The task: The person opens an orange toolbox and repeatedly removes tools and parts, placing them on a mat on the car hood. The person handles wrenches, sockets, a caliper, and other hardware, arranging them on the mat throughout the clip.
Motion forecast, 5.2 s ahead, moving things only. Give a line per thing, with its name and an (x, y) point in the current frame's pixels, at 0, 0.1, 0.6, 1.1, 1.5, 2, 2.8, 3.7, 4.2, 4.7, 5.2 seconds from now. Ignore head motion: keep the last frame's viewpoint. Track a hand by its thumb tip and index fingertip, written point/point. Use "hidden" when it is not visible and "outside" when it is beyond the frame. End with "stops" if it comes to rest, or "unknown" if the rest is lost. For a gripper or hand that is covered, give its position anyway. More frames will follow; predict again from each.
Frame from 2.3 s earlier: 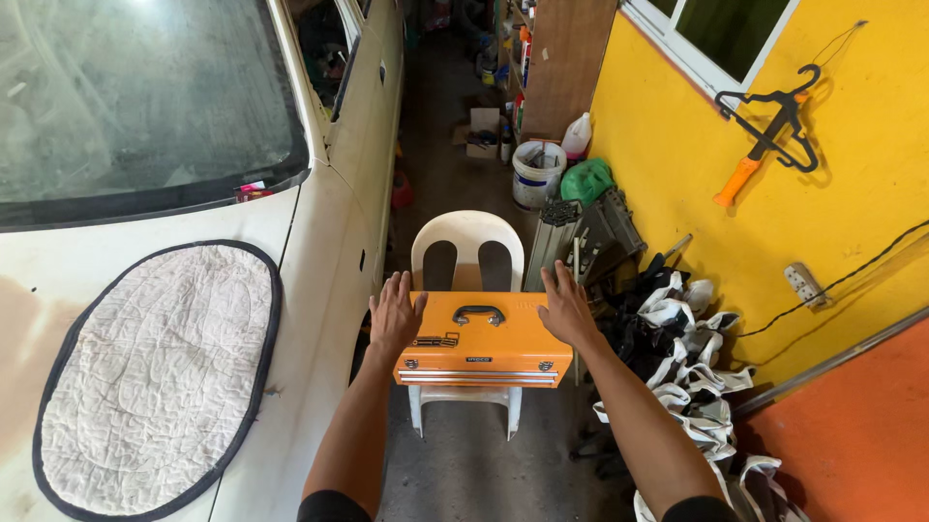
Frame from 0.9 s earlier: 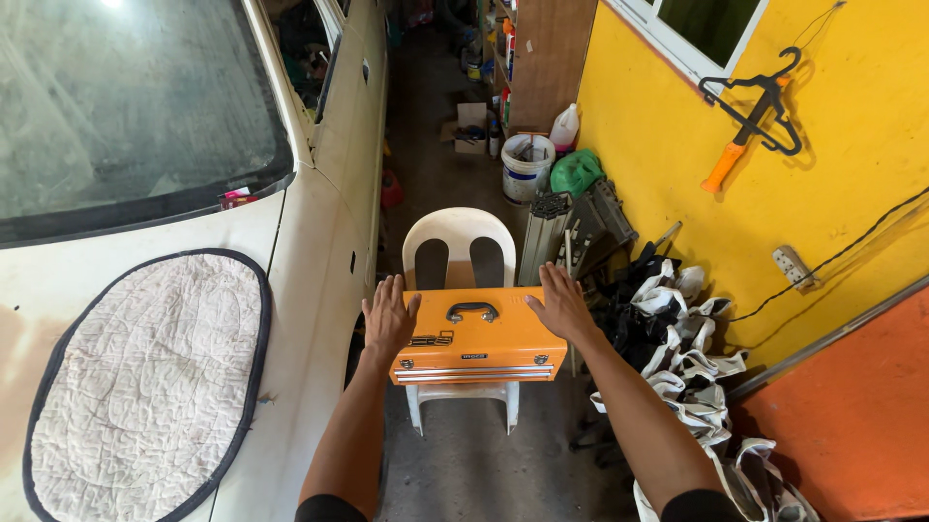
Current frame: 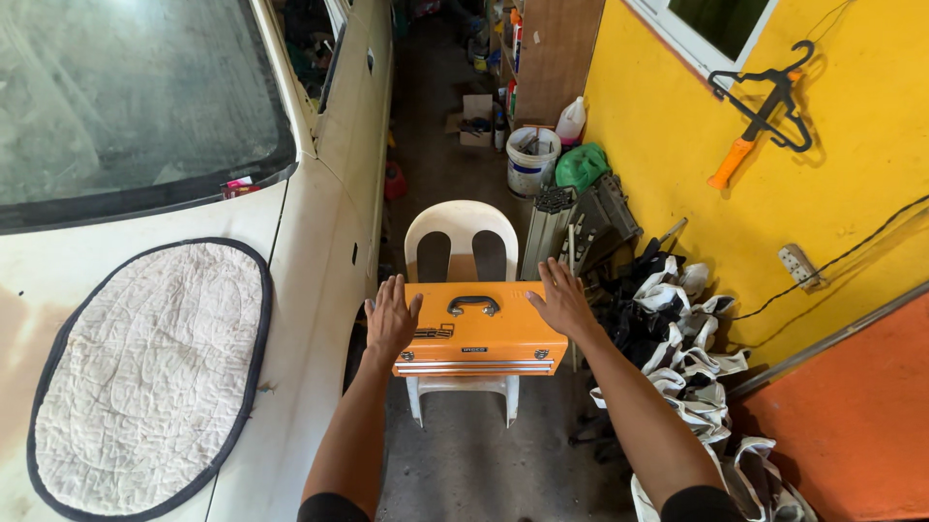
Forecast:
left hand: (419, 295)/(397, 276) (419, 295)/(397, 274) (418, 296)/(398, 275) (417, 305)/(396, 285) (398, 357)/(389, 349) (394, 390)/(393, 388) (410, 378)/(414, 375) (416, 375)/(406, 376) (417, 375)/(411, 377) (418, 383)/(412, 375) (478, 374)/(480, 372)
right hand: (528, 294)/(543, 263) (528, 296)/(543, 264) (530, 297)/(545, 265) (528, 304)/(543, 272) (500, 344)/(509, 312) (467, 368)/(468, 339) (443, 363)/(430, 335) (443, 375)/(432, 337) (441, 372)/(433, 334) (443, 365)/(437, 334) (522, 357)/(523, 356)

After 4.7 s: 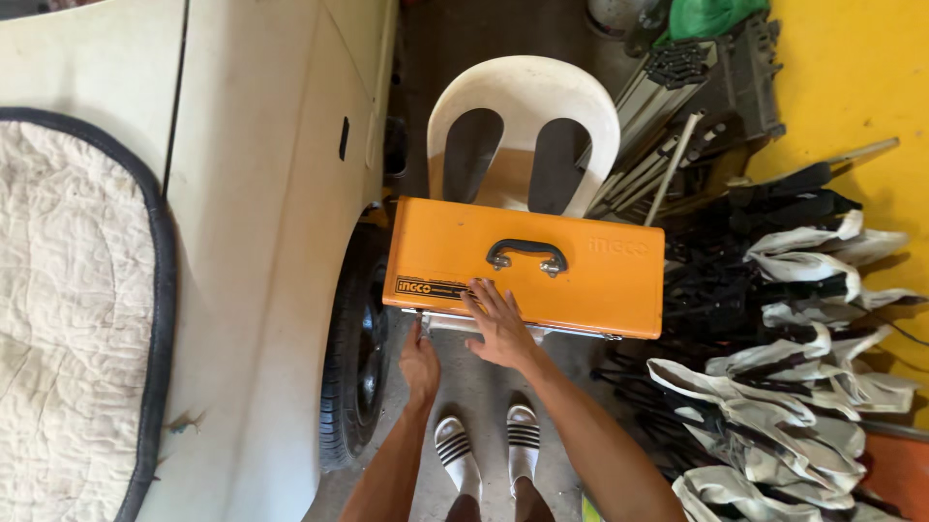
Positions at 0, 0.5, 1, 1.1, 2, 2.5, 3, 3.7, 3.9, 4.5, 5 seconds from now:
orange metal toolbox: (524, 270) (524, 270) (524, 270) (524, 270) (524, 270) (515, 276) (516, 287) (530, 281) (526, 279) (522, 251) (523, 256)
left hand: (423, 339)/(415, 322) (514, 349)/(516, 343) (613, 348)/(616, 338) (612, 348)/(616, 338) (515, 321)/(517, 312) (385, 315)/(383, 307) (384, 314)/(387, 300) (371, 263)/(376, 245) (376, 230)/(378, 210) (397, 155)/(387, 133) (414, 174)/(388, 131)
right hand: (468, 344)/(465, 292) (586, 344)/(586, 341) (618, 348)/(621, 338) (617, 350)/(620, 341) (661, 346)/(674, 328) (626, 344)/(666, 321) (625, 355)/(650, 341) (684, 314)/(697, 299) (680, 288)/(717, 265) (688, 203)/(710, 185) (688, 194)/(711, 179)

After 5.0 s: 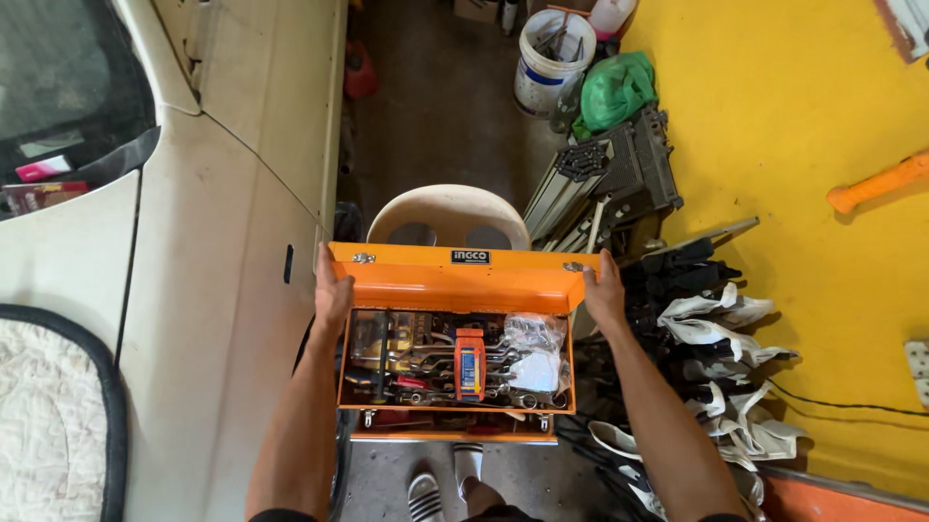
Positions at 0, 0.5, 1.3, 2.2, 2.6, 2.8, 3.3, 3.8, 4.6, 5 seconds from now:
orange metal toolbox: (459, 331) (455, 340) (454, 363) stops
left hand: (346, 276)/(321, 242) (369, 342)/(347, 312) (403, 448)/(407, 438) (413, 457)/(416, 441) (414, 446)/(418, 430) (420, 432)/(424, 419) (442, 391)/(438, 380) (456, 398)/(447, 389) (471, 398)/(463, 396) (469, 396)/(455, 395)
right hand: (587, 265)/(606, 248) (537, 345)/(555, 313) (509, 462)/(513, 440) (503, 466)/(505, 442) (486, 466)/(487, 441) (483, 456)/(484, 430) (476, 383)/(474, 362) (467, 353)/(466, 321) (467, 357)/(466, 324) (459, 352)/(464, 331)

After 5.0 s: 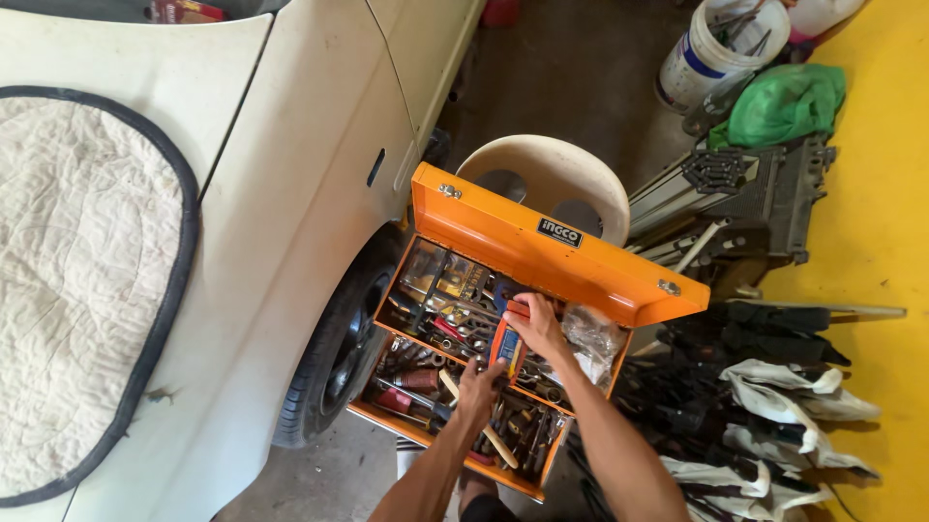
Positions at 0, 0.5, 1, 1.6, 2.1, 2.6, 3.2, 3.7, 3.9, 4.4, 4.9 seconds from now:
wrench set in orange and blue holder: (509, 336) (465, 352) (355, 334) (152, 332) (124, 191) (159, 165) (80, 189) stops
left hand: (503, 363)/(487, 357) (437, 378)/(434, 354) (315, 374)/(325, 350) (103, 370)/(110, 342) (93, 220)/(111, 212) (121, 194)/(128, 194) (145, 291)/(121, 257) (480, 368)/(492, 359) (494, 367)/(502, 358) (516, 350)/(518, 339) (559, 337)/(540, 286)
right hand: (507, 319)/(518, 302) (487, 324)/(502, 279) (390, 307)/(404, 274) (187, 321)/(219, 278) (185, 210)/(220, 178) (210, 258)/(220, 238) (322, 311)/(332, 293) (535, 388)/(550, 364) (553, 370)/(578, 342) (583, 332)/(600, 308) (592, 336)/(599, 318)

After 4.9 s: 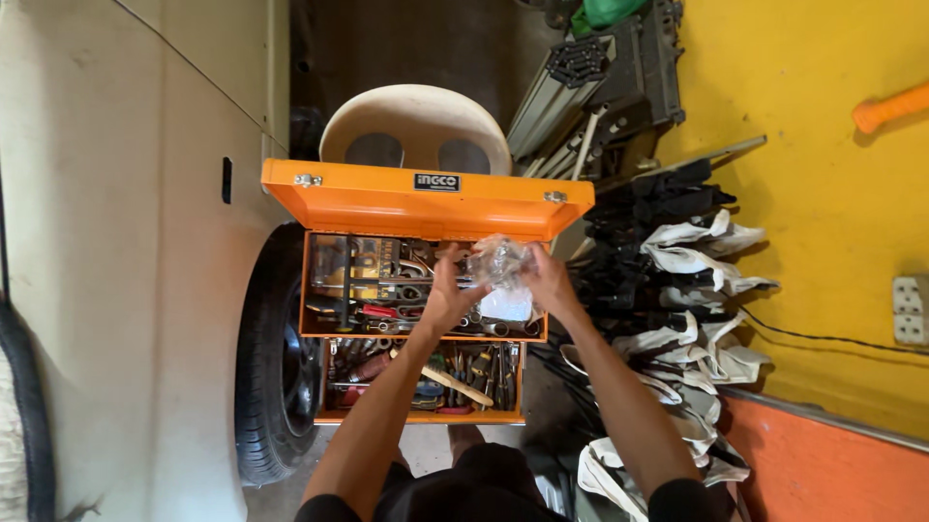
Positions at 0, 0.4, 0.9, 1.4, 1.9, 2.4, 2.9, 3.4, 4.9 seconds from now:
clear plastic bag of metal parts: (498, 264) (480, 268) (421, 316) (153, 409) outside outside outside stops
left hand: (487, 289)/(453, 245) (502, 291)/(457, 239) (425, 318)/(429, 296) (156, 398)/(143, 343) outside outside outside (281, 330)/(291, 278) (468, 341)/(462, 326)
right hand: (520, 274)/(523, 254) (498, 287)/(495, 276) (459, 327)/(455, 284) (231, 379)/(219, 327) outside outside outside (251, 349)/(251, 289) (523, 327)/(521, 316)

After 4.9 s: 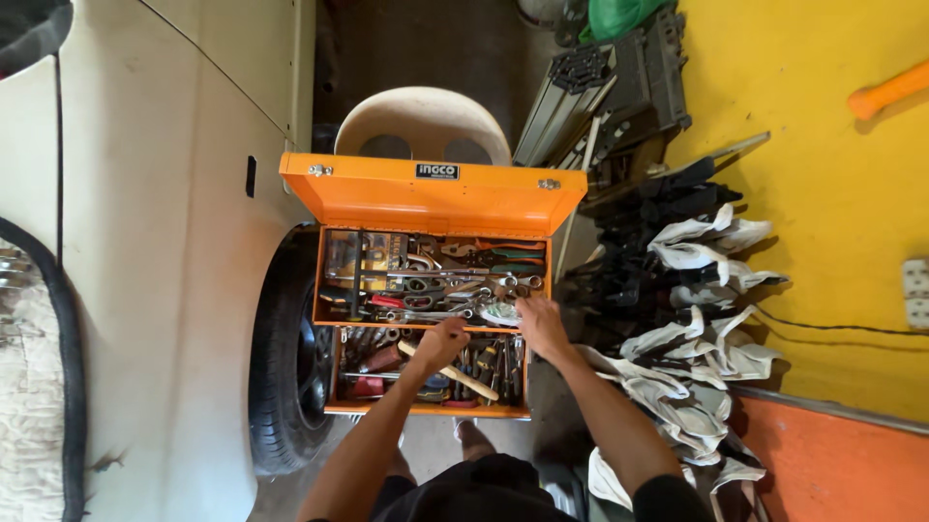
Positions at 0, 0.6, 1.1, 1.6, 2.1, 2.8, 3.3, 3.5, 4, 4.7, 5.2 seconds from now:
green and white plastic parts packet: (502, 312) (394, 325) (210, 392) outside outside outside outside hidden hidden hidden hidden
left hand: (467, 334)/(462, 321) (389, 326)/(387, 306) (217, 395)/(225, 350) outside outside outside (183, 299)/(205, 246) (346, 318)/(370, 268) (432, 334)/(433, 298) (419, 348)/(433, 324) (355, 337)/(361, 330)
right hand: (521, 322)/(519, 310) (423, 374)/(421, 347) (263, 374)/(272, 325) outside outside (45, 324)/(45, 311) (150, 332)/(203, 270) (364, 285)/(376, 247) (444, 316)/(434, 297) (407, 322)/(407, 303) (414, 296)/(416, 292)

